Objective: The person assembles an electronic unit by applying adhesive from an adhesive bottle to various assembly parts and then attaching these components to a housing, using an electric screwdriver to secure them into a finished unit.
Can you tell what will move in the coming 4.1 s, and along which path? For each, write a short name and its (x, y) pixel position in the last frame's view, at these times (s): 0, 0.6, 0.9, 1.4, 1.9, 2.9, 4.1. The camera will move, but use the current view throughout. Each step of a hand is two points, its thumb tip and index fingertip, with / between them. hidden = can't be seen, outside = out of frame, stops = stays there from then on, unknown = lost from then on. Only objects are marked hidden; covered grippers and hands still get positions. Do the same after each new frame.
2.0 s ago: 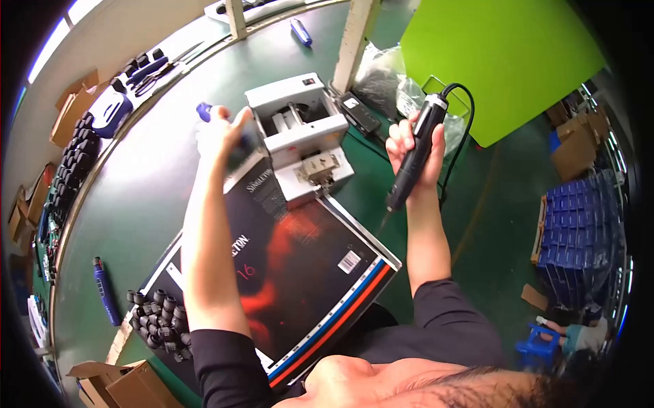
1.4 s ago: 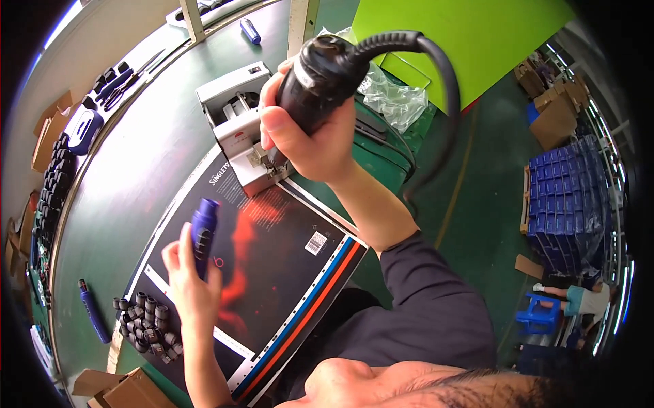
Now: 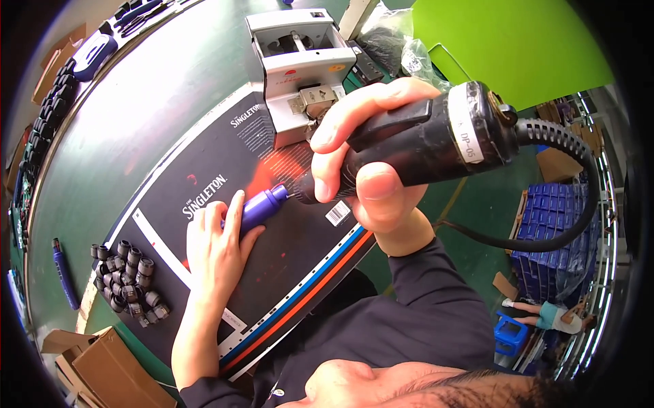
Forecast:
black corded electric screwdriver: (409, 143) (348, 161) (345, 141) (394, 96) (365, 120) stops
blue cylindrical housing: (255, 210) (237, 210) (230, 214) (214, 249) (139, 279) (188, 242) (189, 252)
black ring-shaped end cap: hidden hidden hidden hidden hidden (207, 213) (176, 252)
left hand: (255, 227)/(241, 195) (256, 223)/(245, 192) (257, 225)/(247, 192) (234, 236)/(223, 200) (156, 268)/(137, 257) (218, 243)/(191, 214) (225, 250)/(201, 214)
right hand: (354, 184)/(385, 78) (266, 205)/(282, 128) (277, 181)/(296, 107) (407, 60)/(397, 61) (359, 96)/(372, 86) (253, 211)/(232, 186) (245, 233)/(231, 209)

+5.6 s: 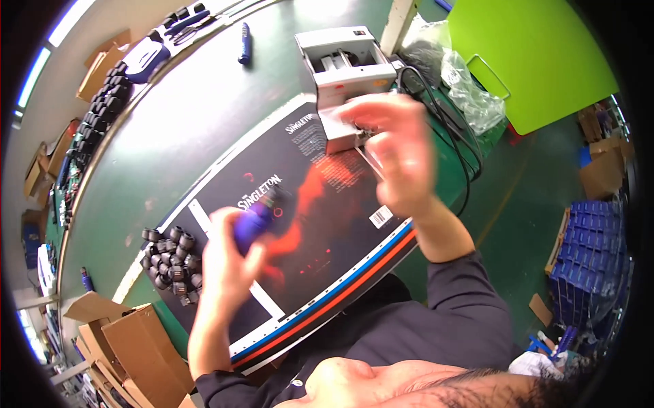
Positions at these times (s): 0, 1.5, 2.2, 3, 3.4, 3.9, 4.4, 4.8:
black corded electric screwdriver: hidden (500, 78) (452, 87) (389, 122) (381, 131) (451, 111) (459, 140) (420, 135)
blue cylindrical housing: (250, 226) (107, 273) stops
blue cylindrical housing: (245, 43) (300, 163) (321, 203) (307, 194) (311, 195) (298, 213) (203, 250) (216, 253)
black ring-shaped end cap: (272, 197) (110, 233) stops
left hand: (254, 232)/(237, 207) (254, 205)/(246, 196) (291, 228)/(289, 199) (292, 222)/(302, 197) (293, 222)/(305, 197) (256, 236)/(248, 201) (188, 259)/(173, 244) (189, 264)/(179, 245)
right hand: (374, 128)/(355, 114) (472, 76)/(503, 26) (420, 77)/(429, 37) (341, 149)/(369, 86) (326, 163)/(346, 97) (474, 88)/(438, 59) (477, 112)/(460, 108) (425, 105)/(420, 97)

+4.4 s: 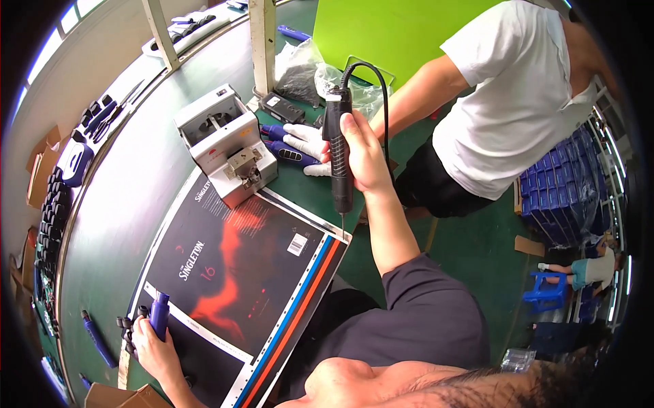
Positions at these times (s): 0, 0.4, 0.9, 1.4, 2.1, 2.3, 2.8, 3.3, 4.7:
black corded electric screwdriver: (339, 148) (306, 158) (290, 166) stops
blue cylindrical housing: (158, 318) (165, 317) (194, 279) (197, 271) (199, 259) (201, 259) (203, 263) (225, 276) (92, 275)
black ring-shaped end cap: hidden hidden (222, 272) (220, 265) (208, 230) (211, 233) (212, 239) (259, 251) (86, 256)
left hand: (163, 334)/(145, 324) (165, 338)/(150, 324) (207, 275)/(198, 260) (222, 263)/(213, 250) (220, 268)/(196, 242) (215, 270)/(196, 244) (223, 275)/(203, 246) (227, 292)/(211, 261) (99, 284)/(86, 281)
right hand: (345, 115)/(332, 118) (300, 130)/(298, 124) (275, 147)/(289, 127) (247, 231)/(234, 218) (241, 241)/(228, 219) (245, 243)/(228, 225) (245, 248)/(229, 231) (245, 271)/(229, 248) (284, 165)/(299, 145)

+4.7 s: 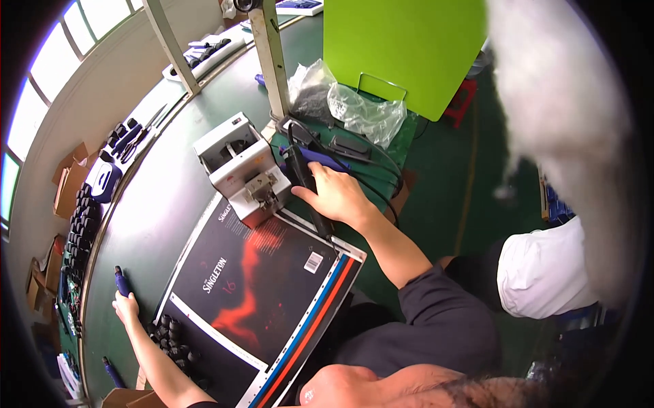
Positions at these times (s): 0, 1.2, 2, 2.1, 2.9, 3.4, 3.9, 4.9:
black corded electric screwdriver: (309, 189) (320, 227) (349, 189) (359, 185) (281, 164) (256, 143) (258, 149) (247, 159)
blue cylindrical housing: (123, 287) (126, 310) stops
blue cylindrical housing: hidden (325, 214) (258, 270) (262, 272) (269, 276) (269, 275) (259, 269) (262, 268)
black ring-shaped end cap: (118, 269) (119, 288) stops
left hand: (130, 295)/(116, 292) (325, 248)/(316, 225) (265, 284)/(254, 262) (268, 287)/(258, 265) (274, 293)/(267, 273) (272, 292)/(266, 272) (265, 285)/(257, 264) (264, 286)/(256, 265)
right hand: (301, 190)/(315, 170) (341, 235)/(340, 206) (359, 169)/(329, 155) (381, 150)/(330, 138) (264, 170)/(278, 97) (230, 154)/(241, 109) (233, 154)/(243, 115) (228, 171)/(238, 143)

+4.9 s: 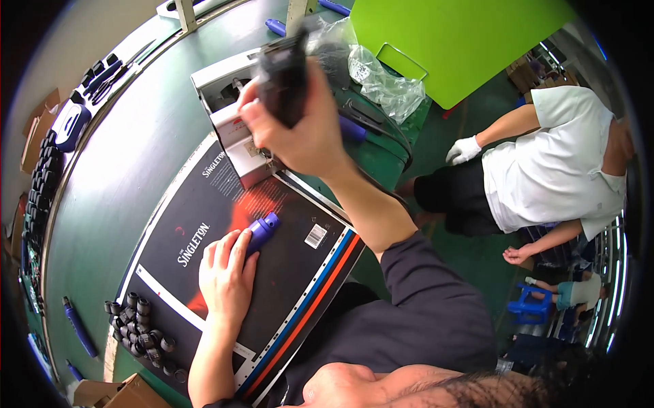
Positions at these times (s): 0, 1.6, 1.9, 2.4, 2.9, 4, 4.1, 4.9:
black corded electric screwdriver: (283, 90) (315, 71) (351, 108) (346, 83) (321, 77) (306, 149) (312, 148) (314, 171)
right hand: (251, 102)/(273, 67) (269, 83)/(294, 36) (300, 122)/(326, 50) (304, 88)/(335, 32) (273, 82)/(303, 34) (248, 184)/(267, 117) (251, 186)/(270, 116) (258, 213)/(268, 152)

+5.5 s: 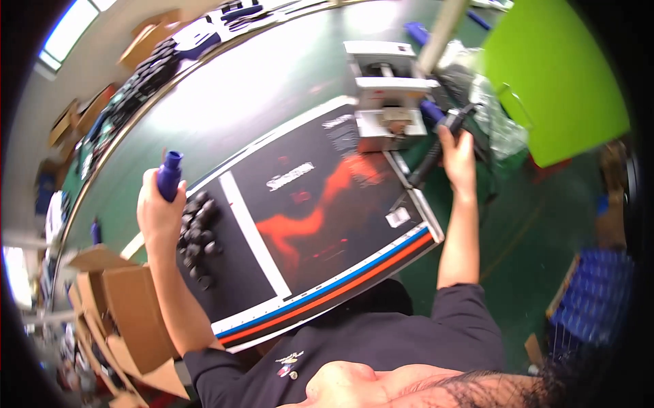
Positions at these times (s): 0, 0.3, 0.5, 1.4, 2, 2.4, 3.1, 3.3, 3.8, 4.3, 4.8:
black corded electric screwdriver: (441, 146) (425, 159) (427, 160) stops
blue cylindrical housing: (169, 180) (197, 208) (205, 210) (273, 220) (271, 223) (277, 226) (303, 240) (242, 196) (158, 160) (164, 179) (164, 179)
blue cylindrical housing: (417, 33) (417, 33) (417, 33) (417, 33) (417, 33) (417, 33) (417, 33) (417, 33) (398, 36) (386, 17) (357, 187)
black ring-shaped end cap: hidden hidden hidden (300, 206) (306, 209) (311, 212) (331, 228) (265, 175) (164, 145) (176, 148) (176, 148)
left hand: (185, 187)/(167, 177) (208, 217)/(190, 203) (215, 213)/(200, 200) (291, 221)/(282, 207) (284, 228)/(274, 201) (296, 237)/(284, 208) (329, 252)/(308, 222) (261, 200)/(240, 175) (161, 161)/(149, 158) (219, 163)/(216, 139) (359, 203)/(355, 170)
right hand: (442, 127)/(444, 130) (432, 138)/(448, 138) (439, 137)/(456, 140) (309, 217)/(298, 192) (314, 222)/(304, 198) (317, 227)/(304, 197) (327, 183)/(288, 178) (367, 177)/(332, 159) (403, 37)/(403, 34) (394, 30)/(403, 28) (402, 187)/(420, 163)

